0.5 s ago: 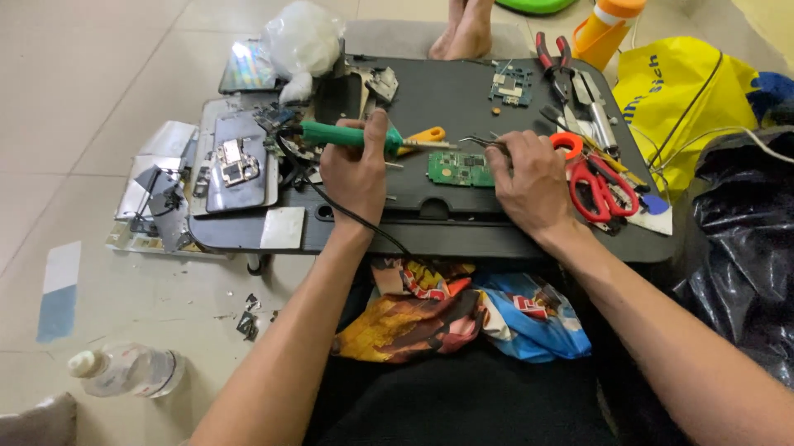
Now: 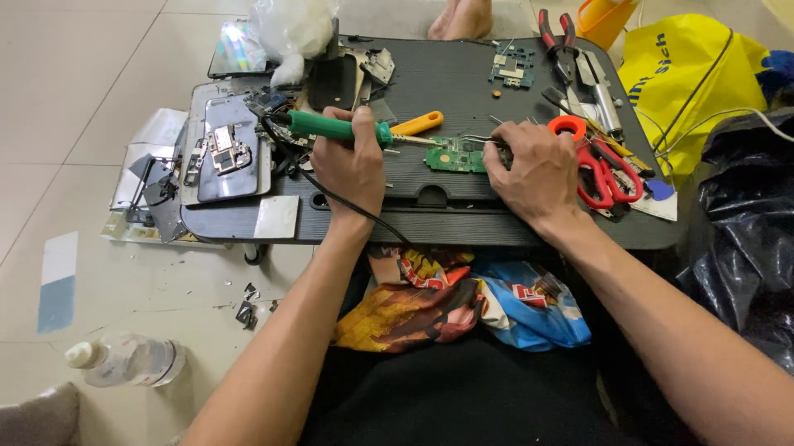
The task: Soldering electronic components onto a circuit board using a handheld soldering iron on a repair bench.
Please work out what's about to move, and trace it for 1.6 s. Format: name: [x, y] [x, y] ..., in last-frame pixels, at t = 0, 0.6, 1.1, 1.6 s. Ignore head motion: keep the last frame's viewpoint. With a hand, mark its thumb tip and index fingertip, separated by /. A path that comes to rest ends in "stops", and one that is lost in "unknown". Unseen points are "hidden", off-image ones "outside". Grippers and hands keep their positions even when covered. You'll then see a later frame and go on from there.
right hand: [489, 142]/[496, 139] [490, 142]/[492, 141] [475, 146]/[478, 146] [478, 145]/[481, 144]

